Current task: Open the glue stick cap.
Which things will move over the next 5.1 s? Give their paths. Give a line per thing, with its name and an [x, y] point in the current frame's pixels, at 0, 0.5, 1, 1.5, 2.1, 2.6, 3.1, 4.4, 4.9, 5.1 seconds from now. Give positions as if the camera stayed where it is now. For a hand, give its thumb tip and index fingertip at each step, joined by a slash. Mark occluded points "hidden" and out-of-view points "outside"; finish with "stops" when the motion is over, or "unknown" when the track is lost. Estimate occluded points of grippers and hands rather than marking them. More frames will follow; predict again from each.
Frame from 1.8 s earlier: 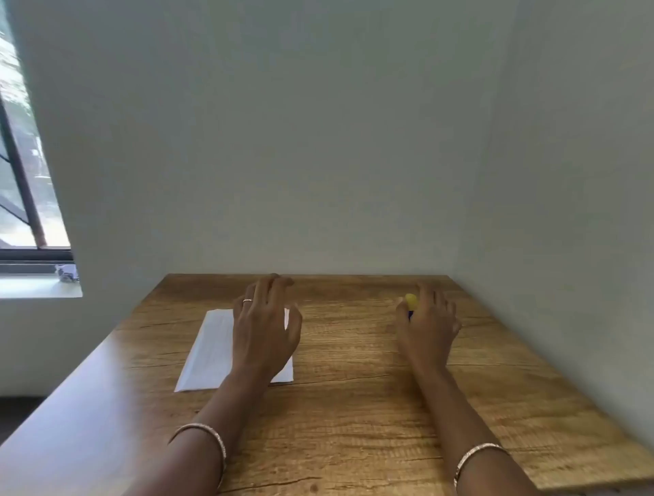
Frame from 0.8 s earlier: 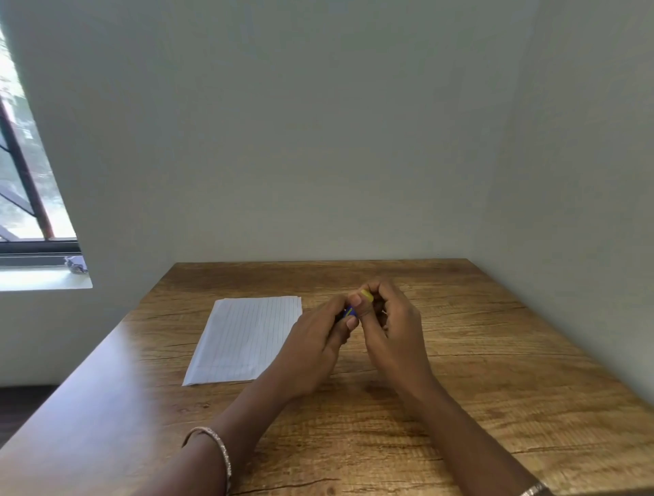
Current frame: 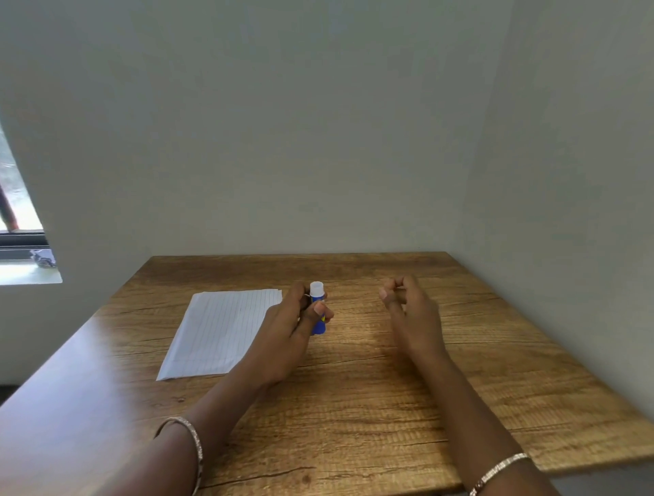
blue glue stick: [318, 308] [316, 305] [310, 296] [313, 293] [308, 285] [314, 287] stops
yellow glue stick cap: [376, 304] [390, 312] hidden hidden [381, 313] stops
left hand: [318, 301]/[322, 296] [316, 296]/[317, 295] [306, 287]/[309, 285] [308, 288]/[317, 284] [305, 281]/[313, 277] [308, 283]/[317, 277] [313, 287]/[319, 277] [308, 284]/[317, 276] stops
right hand: [384, 288]/[386, 289] [377, 317]/[394, 303] [313, 319]/[326, 303] [328, 306]/[323, 303] [323, 300]/[320, 299] [337, 289]/[318, 310] [335, 295]/[320, 306] [330, 294]/[319, 302] [332, 295]/[321, 306] [322, 311]/[332, 295]

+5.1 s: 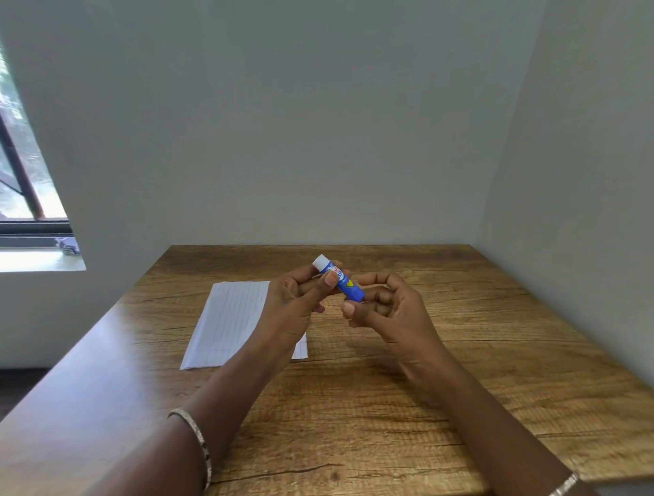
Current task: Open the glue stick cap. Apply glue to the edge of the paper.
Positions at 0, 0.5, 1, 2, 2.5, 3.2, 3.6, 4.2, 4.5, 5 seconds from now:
blue glue stick: [339, 278] [344, 282] [343, 283] [341, 281] [341, 281] [373, 293] [426, 318] [426, 320] [424, 325] [424, 325]
left hand: [334, 275]/[341, 268] [341, 280]/[346, 269] [341, 281]/[346, 270] [339, 280]/[343, 270] [338, 279]/[344, 270] [358, 298]/[355, 281] [349, 293]/[353, 288] [310, 274]/[314, 273] [243, 281]/[246, 280] [274, 320]/[247, 287]
right hand: [348, 304]/[356, 287] [346, 306]/[353, 287] [362, 288]/[347, 292] [358, 297]/[349, 299] [359, 297]/[347, 300] [377, 311]/[377, 300] [419, 335]/[425, 324] [415, 344]/[431, 324] [389, 331]/[390, 330] [277, 322]/[307, 314]

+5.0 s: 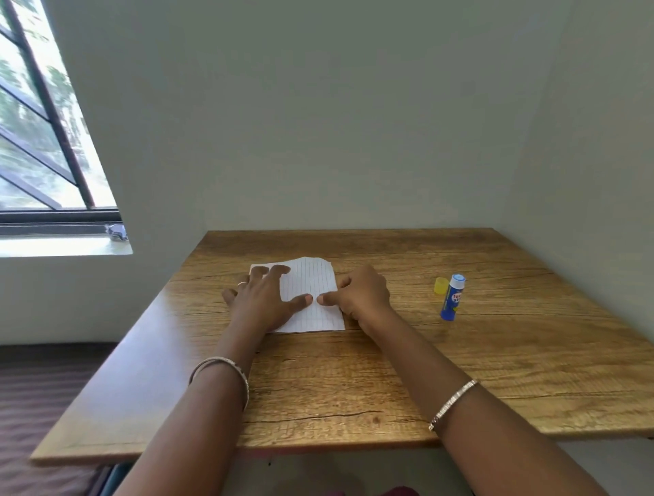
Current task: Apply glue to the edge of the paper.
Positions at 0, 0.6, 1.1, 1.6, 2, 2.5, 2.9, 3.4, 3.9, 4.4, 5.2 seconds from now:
blue glue stick: [453, 298] [453, 298] [453, 298] [453, 298] [453, 298] [460, 287] [437, 254] [395, 265] [375, 294] [380, 288] [397, 270]
lined white paper sheet: [296, 295] [301, 296] [327, 295] [384, 365] [408, 372] [411, 360] [430, 346] [429, 348] [436, 350] [433, 349] [431, 342]
left hand: [311, 295]/[284, 266] [290, 281]/[275, 265] [286, 277]/[266, 266] [338, 298]/[338, 280] [367, 333]/[372, 313] [369, 328]/[370, 307] [389, 316]/[390, 298] [360, 306]/[369, 289] [367, 323]/[371, 286] [366, 324]/[373, 279] [367, 324]/[375, 278]
right hand: [313, 296]/[339, 290] [317, 299]/[339, 288] [353, 281]/[361, 264] [424, 340]/[416, 319] [451, 342]/[450, 334] [446, 284]/[450, 288] [424, 249]/[438, 233] [389, 270]/[384, 274] [370, 298]/[376, 303] [375, 292]/[381, 294] [391, 275]/[400, 277]

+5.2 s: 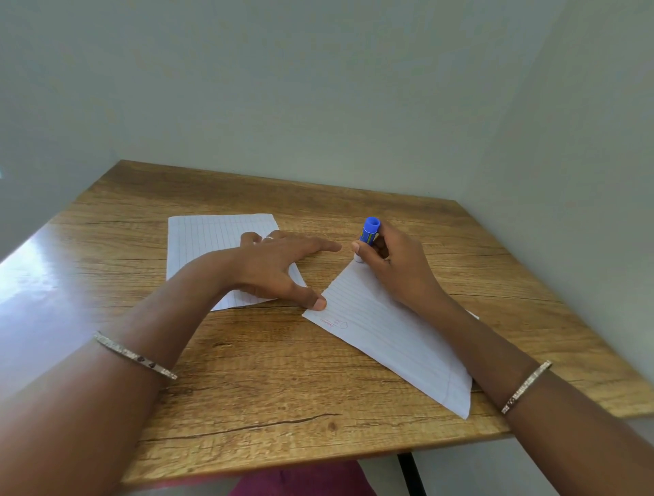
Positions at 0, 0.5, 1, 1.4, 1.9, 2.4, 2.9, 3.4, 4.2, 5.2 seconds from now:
blue glue stick: [367, 237] [378, 229] [334, 274] [324, 280] [334, 270] [363, 250] [332, 277] [332, 287] [373, 319] [445, 364]
left hand: [327, 301]/[339, 245] [317, 300]/[331, 258] [313, 300]/[331, 258] [312, 307]/[327, 255] [316, 303]/[333, 252] [317, 306]/[342, 260] [314, 288]/[332, 267] [319, 298]/[335, 267] [318, 298]/[340, 278] [320, 303]/[342, 278]
right hand: [356, 242]/[366, 246] [369, 230]/[372, 234] [324, 282]/[325, 285] [314, 290]/[318, 288] [324, 278]/[332, 278] [355, 253]/[360, 256] [321, 282]/[325, 287] [320, 293]/[331, 298] [357, 323]/[365, 327] [420, 363]/[424, 368]

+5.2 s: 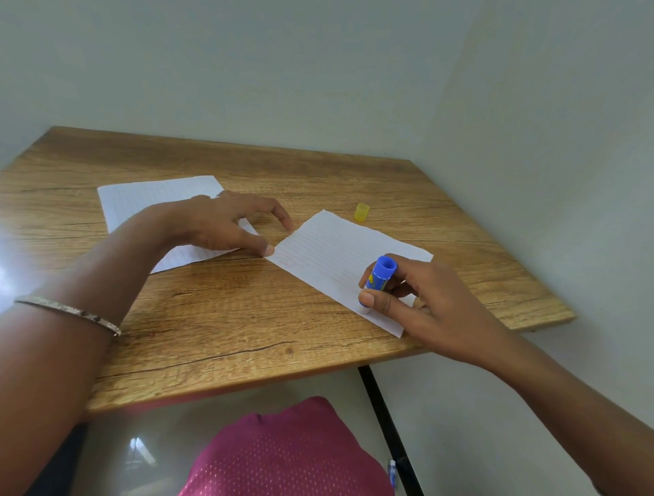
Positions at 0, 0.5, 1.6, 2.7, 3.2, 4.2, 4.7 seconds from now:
blue glue stick: [377, 280] [408, 299] [369, 253] [360, 271] [380, 255] [416, 222] [378, 255]
lined white paper sheet: [349, 265] [352, 264] [325, 252] stops
left hand: [275, 251]/[296, 229] [274, 256]/[302, 238] [316, 248]/[319, 237] [334, 287]/[330, 247] [335, 289]/[332, 248] [323, 289]/[328, 249] [307, 232]/[307, 253]
right hand: [364, 291]/[369, 297] [393, 309]/[395, 312] [357, 263]/[353, 250] [349, 281]/[352, 277] [371, 261]/[372, 255] [406, 225]/[406, 225] [364, 263]/[358, 251]

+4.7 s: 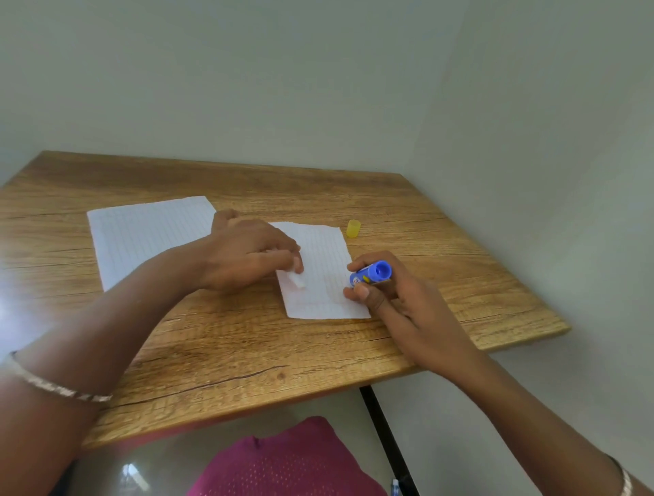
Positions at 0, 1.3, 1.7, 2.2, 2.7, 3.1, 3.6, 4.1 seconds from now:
blue glue stick: [370, 274] [315, 277] [321, 262] [313, 278] [323, 252] [327, 241] [330, 229] [331, 221]
lined white paper sheet: [316, 269] [272, 266] stops
left hand: [298, 253]/[300, 272] [299, 311]/[310, 259] [298, 310]/[306, 249] [295, 310]/[301, 245] stops
right hand: [356, 283]/[350, 271] [304, 286]/[305, 279] [312, 268]/[312, 261] [303, 286]/[304, 280] [313, 257]/[313, 249] [318, 245]/[320, 240] [321, 232]/[324, 230] [323, 223]/[327, 221]

